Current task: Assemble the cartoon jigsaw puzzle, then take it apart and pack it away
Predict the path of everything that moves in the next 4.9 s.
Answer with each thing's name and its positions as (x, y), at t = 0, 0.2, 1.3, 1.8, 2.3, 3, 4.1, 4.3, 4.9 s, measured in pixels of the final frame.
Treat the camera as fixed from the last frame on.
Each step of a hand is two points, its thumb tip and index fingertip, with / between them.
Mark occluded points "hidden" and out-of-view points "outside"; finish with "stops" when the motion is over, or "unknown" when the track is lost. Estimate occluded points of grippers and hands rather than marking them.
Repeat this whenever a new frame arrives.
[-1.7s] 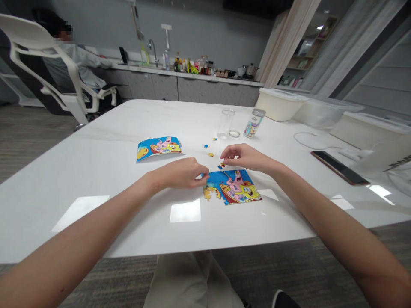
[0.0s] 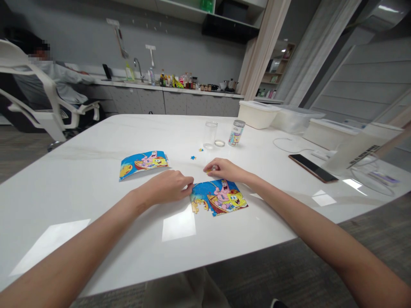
yellow jigsaw piece: (209, 171) (207, 173) (201, 195) (201, 200) (202, 205) (201, 208) hidden hidden hidden
left hand: (190, 185)/(185, 191) (191, 185)/(184, 191) (190, 207)/(195, 209) (190, 214)/(196, 213) (190, 214)/(196, 214) (190, 214)/(196, 215) (186, 201)/(187, 198) (187, 203)/(189, 199) (188, 206)/(190, 201)
right hand: (208, 174)/(204, 173) (208, 172)/(206, 171) (204, 197)/(203, 192) (203, 201)/(202, 203) (207, 205)/(204, 207) (208, 209)/(206, 218) (216, 173)/(217, 173) (216, 175)/(216, 173) (217, 176)/(213, 173)

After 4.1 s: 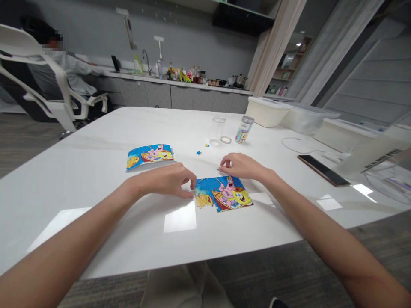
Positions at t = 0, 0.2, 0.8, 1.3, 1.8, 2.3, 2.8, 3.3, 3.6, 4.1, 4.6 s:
red, yellow and blue jigsaw piece: (220, 169) (219, 169) (219, 169) (218, 170) (214, 169) (214, 169) (214, 169) (214, 169) (214, 171) (209, 184) (206, 209)
left hand: (190, 195)/(191, 192) (191, 197)/(193, 193) (192, 200)/(194, 195) (192, 203)/(193, 196) (193, 203)/(193, 196) (193, 203)/(193, 196) (194, 204)/(193, 196) (194, 203)/(193, 197) (195, 204)/(193, 196) (194, 203)/(197, 199) (194, 202)/(196, 198)
right hand: (221, 169)/(222, 169) (221, 171)/(221, 170) (221, 172)/(218, 169) (220, 172)/(217, 172) (221, 173)/(214, 172) (217, 173)/(214, 172) (216, 173)/(214, 172) (216, 172)/(214, 170) (214, 176)/(211, 169) (211, 185)/(207, 187) (207, 208)/(206, 212)

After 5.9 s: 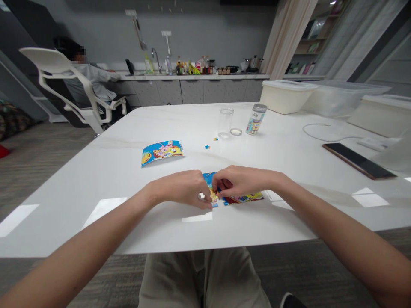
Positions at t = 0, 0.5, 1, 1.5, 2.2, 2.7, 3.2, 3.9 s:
blue jigsaw piece: (207, 147) (207, 147) (207, 147) (207, 147) (213, 148) (216, 173) (214, 174) (219, 198)
left hand: (209, 205)/(210, 209) (209, 207)/(212, 206) (199, 171)/(193, 177) (198, 176)/(193, 183) (199, 176)/(193, 182) (199, 177)/(194, 183) (201, 178)/(196, 182) (210, 204)/(200, 192)
right hand: (219, 197)/(218, 195) (219, 198)/(218, 196) (221, 163)/(219, 163) (216, 154)/(211, 146) (214, 151)/(214, 150) (217, 176)/(219, 172) (216, 179)/(217, 177) (224, 199)/(221, 201)

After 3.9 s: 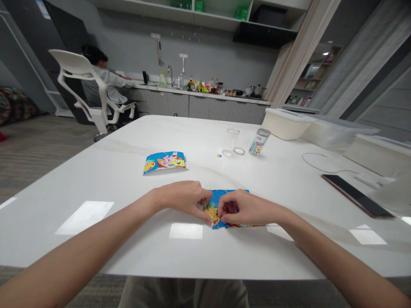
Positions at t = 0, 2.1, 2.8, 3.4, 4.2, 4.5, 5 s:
yellow and blue corner jigsaw piece: (219, 156) (219, 156) (219, 156) (218, 160) (217, 165) (215, 164) (213, 177)
left hand: (210, 224)/(200, 209) (212, 225)/(201, 211) (207, 223)/(198, 206) (208, 197)/(191, 200) (209, 195)/(191, 199) (207, 193)/(197, 193) (211, 180)/(208, 182)

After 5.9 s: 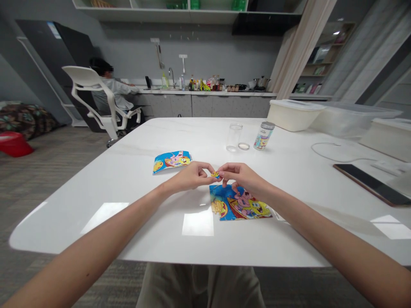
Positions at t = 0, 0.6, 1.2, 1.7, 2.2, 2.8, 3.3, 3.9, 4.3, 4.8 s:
yellow and blue corner jigsaw piece: (216, 175) (217, 173) (214, 197) (214, 216) (215, 216) (216, 217) stops
left hand: (218, 181)/(213, 180) (216, 172)/(216, 179) (214, 202)/(211, 202) (213, 215)/(210, 215) (212, 213)/(210, 213) (215, 215)/(209, 212) (211, 224)/(218, 225) (210, 223)/(214, 227) (214, 224)/(216, 216) (215, 223)/(218, 226)
right hand: (217, 174)/(218, 176) (220, 174)/(220, 175) (219, 195)/(220, 198) (224, 205)/(223, 209) (223, 206)/(222, 210) (223, 206)/(222, 210) (223, 206)/(222, 211) (223, 206)/(222, 211) (222, 206)/(218, 210) (222, 206)/(222, 211)

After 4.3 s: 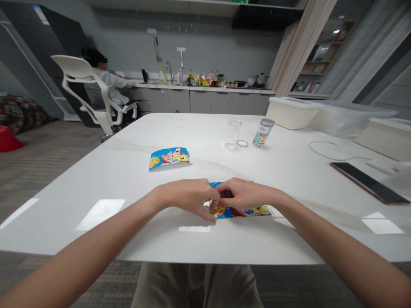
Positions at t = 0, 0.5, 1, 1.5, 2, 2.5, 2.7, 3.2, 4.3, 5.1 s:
cartoon jigsaw puzzle: (238, 209) (238, 209) (238, 209) (242, 200) (223, 188) (217, 188) (217, 188) (217, 188) (214, 185) (220, 195)
left hand: (212, 222)/(213, 214) (213, 221)/(216, 224) (215, 189)/(215, 181) (240, 213)/(253, 197) (221, 199)/(234, 185) (217, 182)/(225, 172) (201, 158)/(212, 154) (195, 156)/(206, 156) (219, 208)/(232, 189) (213, 214)/(229, 189)
right hand: (220, 204)/(216, 208) (220, 204)/(220, 209) (231, 163)/(230, 166) (236, 156)/(234, 158) (233, 159)/(229, 161) (235, 155)/(230, 156) (237, 155)/(230, 156) (234, 157)/(229, 157) (230, 158)/(227, 160) (229, 159)/(225, 162)

